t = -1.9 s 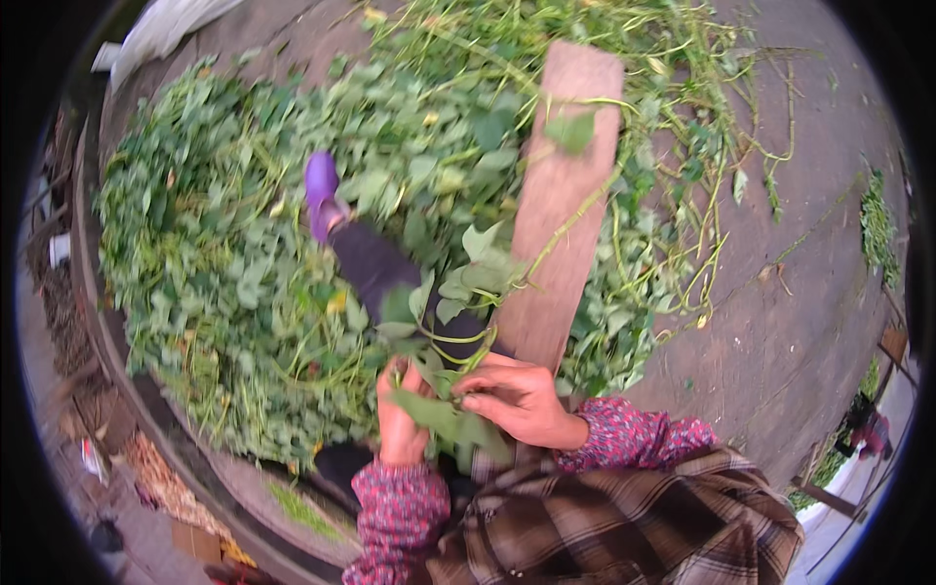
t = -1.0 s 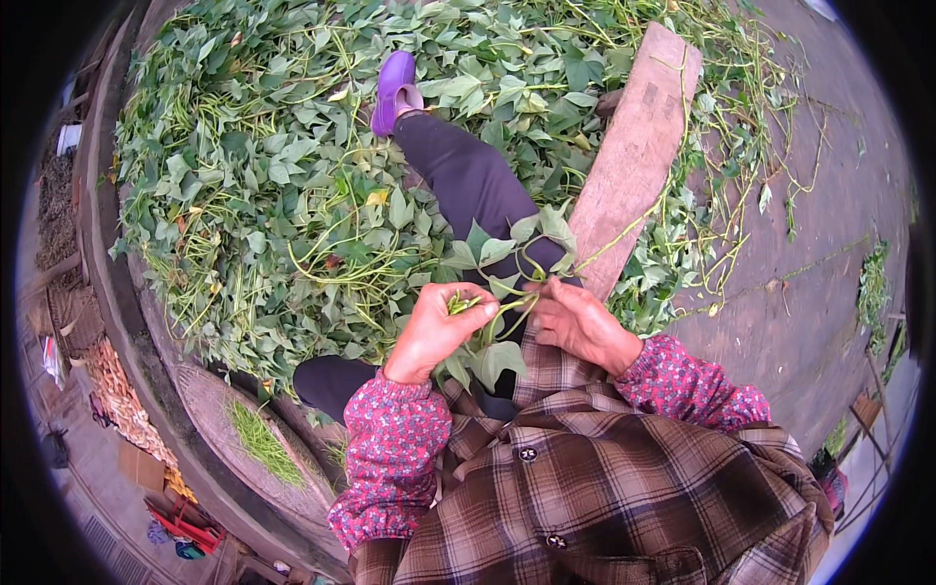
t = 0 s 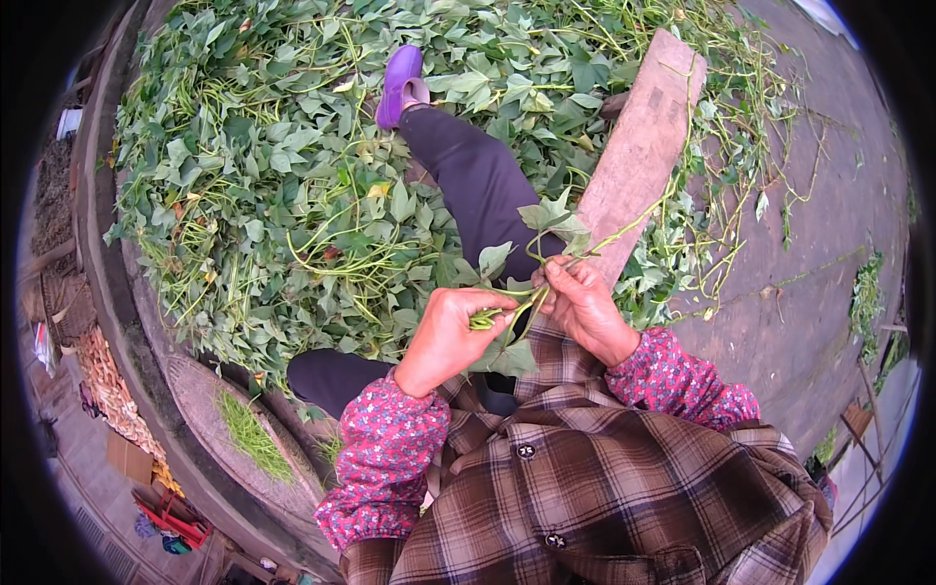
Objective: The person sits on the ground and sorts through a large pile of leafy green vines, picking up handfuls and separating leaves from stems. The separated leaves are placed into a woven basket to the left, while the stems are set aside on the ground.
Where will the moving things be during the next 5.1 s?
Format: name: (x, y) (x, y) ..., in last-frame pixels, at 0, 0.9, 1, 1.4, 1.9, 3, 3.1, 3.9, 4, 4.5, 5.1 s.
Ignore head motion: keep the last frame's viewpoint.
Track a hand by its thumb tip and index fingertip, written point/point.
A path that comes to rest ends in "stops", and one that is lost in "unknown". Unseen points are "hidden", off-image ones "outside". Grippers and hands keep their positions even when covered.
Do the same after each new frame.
small bunch of picked leafy shoots: (486, 328) (495, 304) (480, 291) (409, 250) (416, 234) (533, 89) (535, 89) (520, 60) (509, 64) (442, 119) (451, 132)
long vine with a leafy tip: (585, 254) (625, 243) (625, 247) (786, 269) hidden hidden hidden hidden hidden hidden hidden
short leafy vine sprig: hidden hidden hidden hidden hidden (529, 39) (532, 37) (534, 42) (524, 68) hidden hidden
left hand: (504, 318)/(511, 301) (501, 296)/(500, 287) (488, 282)/(490, 277) (376, 220)/(387, 223) (396, 205)/(403, 223) (524, 49)/(540, 71) (528, 50)/(542, 71) (512, 37)/(513, 39) (487, 32)/(489, 36) (416, 91)/(420, 95) (444, 111)/(440, 113)
right hand: (553, 264)/(546, 268) (557, 262)/(554, 259) (558, 262)/(556, 257) (780, 265)/(783, 267) (638, 23)/(653, 29) (551, 53)/(543, 50) (550, 51)/(540, 47) (536, 65)/(540, 63) (537, 86)/(542, 82) outside (523, 39)/(529, 40)

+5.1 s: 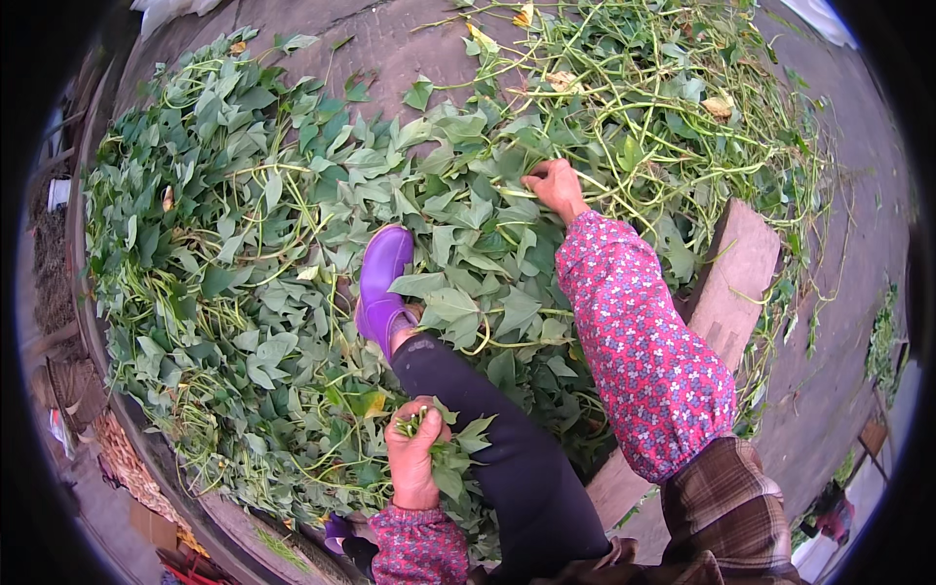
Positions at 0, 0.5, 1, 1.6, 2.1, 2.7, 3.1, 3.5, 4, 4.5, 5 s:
small bunch of picked leafy shoots: (443, 445) (469, 511) (519, 493) (512, 467) (528, 469) (485, 500) (482, 503) (481, 513) (434, 489) (414, 493) (428, 563)
branching leafy vine piece: (505, 197) (489, 382) (514, 424) (529, 426) (540, 436) (556, 468) (556, 477) (574, 350) hidden hidden hidden
tangle of vines with a yellow leaf: hidden hidden hidden hidden hidden hidden hidden (620, 140) (620, 140) (602, 126) (680, 83)
left hand: (431, 411)/(426, 403) (461, 475)/(456, 468) (531, 474)/(534, 462) (534, 461)/(529, 452) (535, 461)/(530, 457) (472, 445)/(487, 430) (484, 451)/(487, 438) (443, 465)/(450, 457) (388, 446)/(403, 451) (376, 456)/(390, 461) (374, 536)/(387, 528)
right hand: (525, 181)/(533, 178) (532, 419)/(515, 385) (564, 462)/(533, 422) (564, 462)/(556, 448) (555, 454)/(550, 445) (645, 363)/(641, 342) (540, 459)/(539, 457) (603, 363)/(602, 340) (613, 118)/(622, 72) (620, 135)/(614, 121) (756, 35)/(759, 15)

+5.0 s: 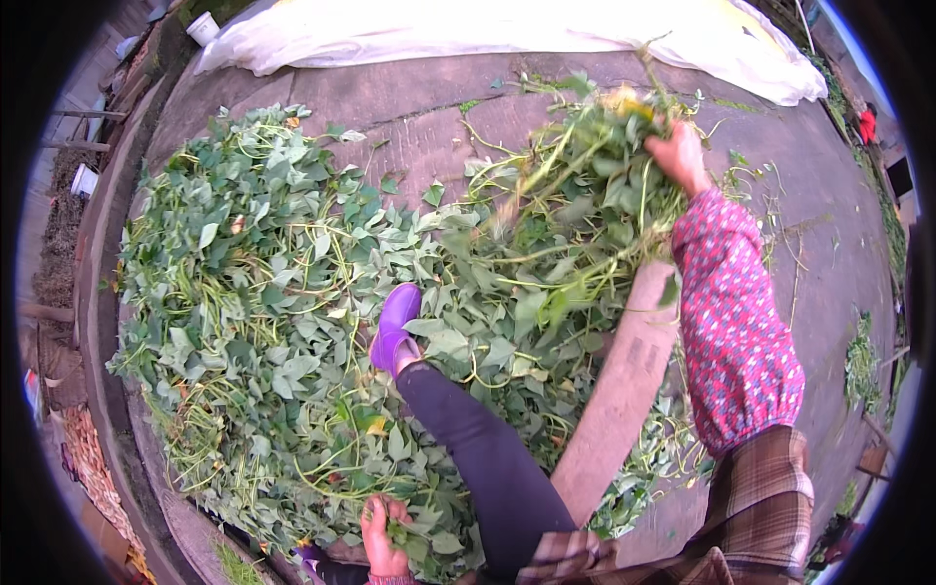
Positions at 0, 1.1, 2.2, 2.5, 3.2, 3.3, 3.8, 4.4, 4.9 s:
small bunch of picked leafy shoots: (415, 535) outside (473, 541) (473, 545) (439, 548) (442, 560) (432, 563) (431, 541) (441, 550)
tangle of vines with a yellow leaf: (600, 183) (630, 399) stops
left hand: (373, 500)/(383, 501) (441, 552)/(444, 554) (518, 542)/(522, 542) (526, 534)/(520, 535) (390, 530)/(401, 526) (398, 540)/(411, 539) (393, 536)/(399, 537) (410, 517)/(408, 517) (421, 520)/(422, 519)
right hand: (648, 139)/(656, 121) (659, 427)/(653, 421) (604, 524)/(607, 513) (538, 533)/(534, 521) (749, 339)/(749, 329) (740, 324)/(739, 314) (581, 294)/(583, 292) (523, 288)/(511, 273) (531, 322)/(524, 316)

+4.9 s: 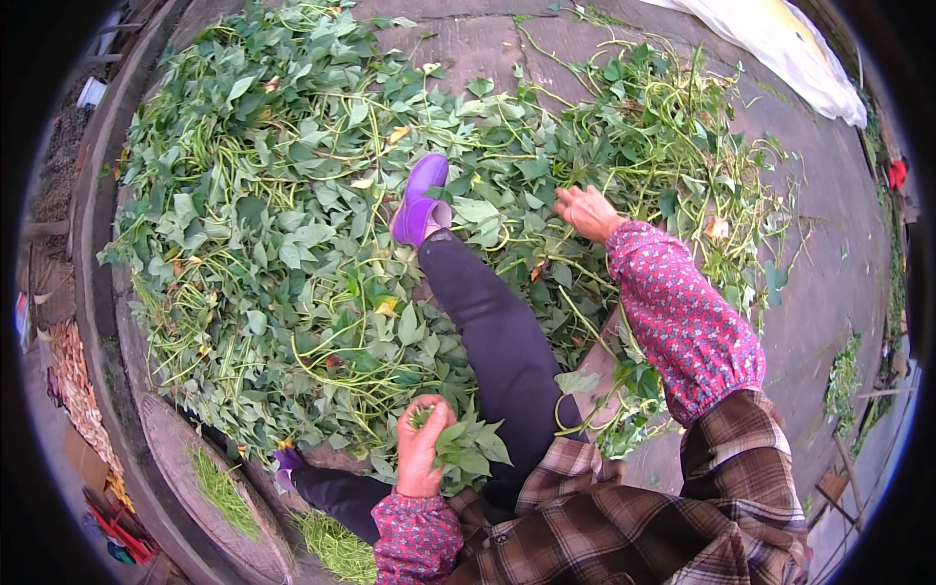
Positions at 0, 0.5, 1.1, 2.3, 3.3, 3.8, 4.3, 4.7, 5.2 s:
small bunch of picked leafy shoots: (459, 445) (444, 453) (466, 462) (434, 493) (438, 498) (382, 488) (368, 487) (384, 474) (395, 449)
long curved leafy vine: hidden (566, 208) (504, 399) (476, 467) (493, 459) (503, 453) (609, 332) hidden hidden
left hand: (441, 405)/(441, 405) (421, 419)/(423, 422) (454, 425)/(453, 419) (433, 469)/(433, 468) (432, 473)/(427, 472) (429, 491)/(431, 489) (315, 476)/(328, 467) (341, 459)/(353, 449) (359, 426)/(368, 428)
right hand: (567, 216)/(560, 209) (572, 208)/(571, 204) (492, 440)/(477, 438) (472, 472)/(467, 458) (458, 475)/(459, 467) (461, 484)/(461, 477) (645, 371)/(646, 352) (817, 304)/(824, 304) (685, 118)/(683, 115)

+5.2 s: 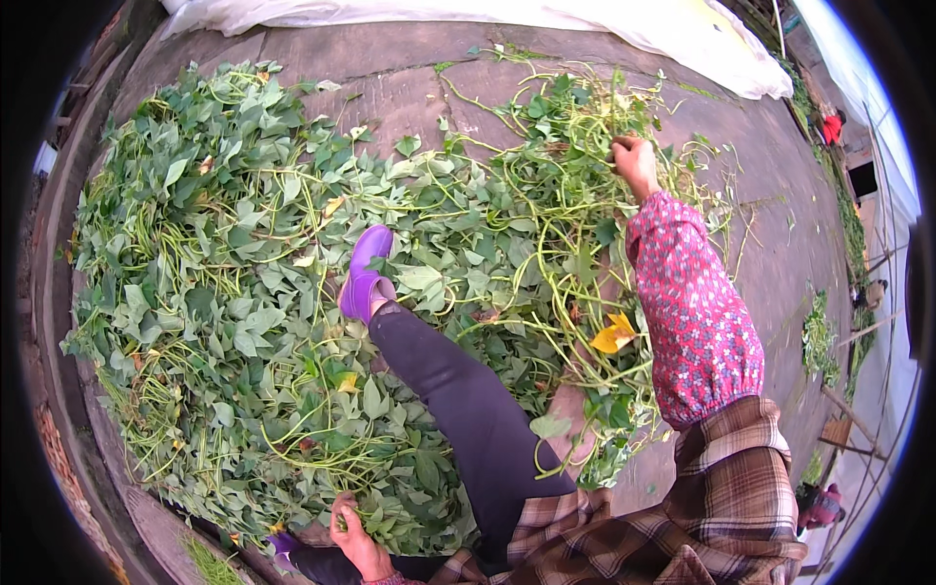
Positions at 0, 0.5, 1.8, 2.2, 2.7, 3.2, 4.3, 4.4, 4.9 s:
small bunch of picked leafy shoots: (383, 521) (406, 515) (492, 517) (459, 527) (460, 518) (522, 542) (548, 539) (548, 540) (529, 517)
bunch of thick pale vine stems: (607, 135) (592, 142) (617, 349) (603, 413) (593, 416) (597, 423) (602, 385) (602, 387) (590, 385)
left hand: (343, 505)/(353, 505) (356, 492)/(368, 496) (530, 506)/(528, 497) (513, 504)/(503, 502) (511, 487)/(503, 483) (504, 515)/(506, 511) (543, 501)/(549, 489) (544, 502)/(550, 490) (531, 487)/(524, 485)
right hand: (611, 143)/(609, 140) (592, 135)/(590, 136) (578, 406)/(573, 409) (551, 462)/(555, 457) (538, 477)/(549, 473) (548, 470)/(559, 467) (563, 427)/(561, 432) (563, 428)/(561, 432) (543, 432)/(545, 436)

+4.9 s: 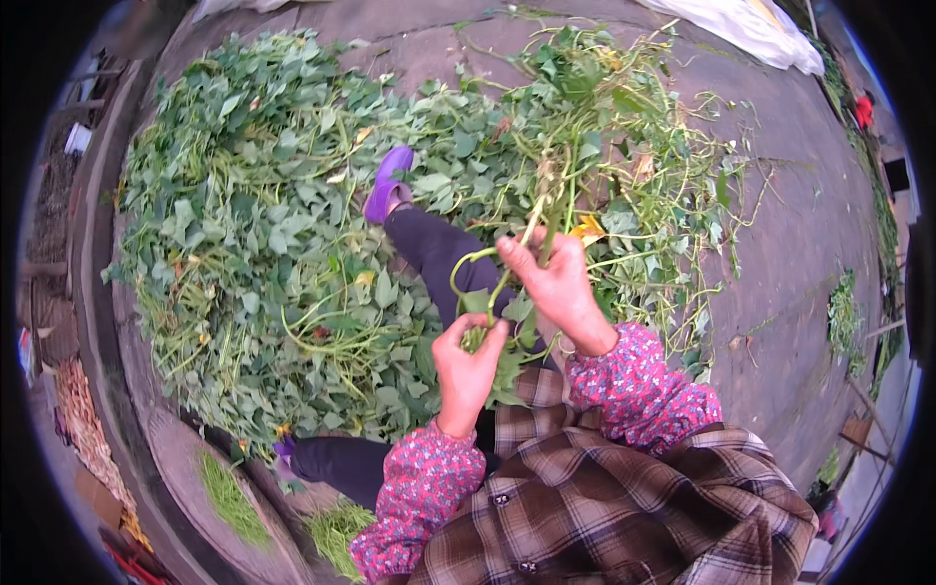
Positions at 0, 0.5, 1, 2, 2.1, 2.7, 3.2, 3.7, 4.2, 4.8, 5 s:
small bunch of picked leafy shoots: (497, 363) (478, 346) (456, 379) (456, 382) (453, 387) (412, 375) (410, 372) (414, 371) (404, 392) (412, 400) (421, 403)
bunch of thick pale vine stems: (544, 212) (546, 199) (555, 202) (638, 300) (637, 298) hidden hidden hidden hidden hidden hidden
large bundle of leafy vines: hidden hidden hidden hidden hidden (483, 173) (483, 173) (483, 173) (470, 133) (730, 143) (709, 204)
left hand: (499, 325)/(494, 325) (481, 331)/(477, 330) (426, 335)/(434, 342) (459, 337)/(459, 342) (455, 341)/(456, 346) (398, 333)/(400, 337) (396, 342)/(396, 348) (402, 344)/(406, 349) (386, 362)/(391, 363) stops
right hand: (498, 245)/(508, 262) (489, 258)/(509, 273) (504, 269)/(521, 284) (616, 404)/(617, 399) (617, 401)/(617, 393) (770, 183)/(771, 157) (473, 185)/(473, 135) (511, 194)/(489, 170) (517, 110)/(510, 104) (761, 161)/(760, 149) (742, 237)/(749, 216)

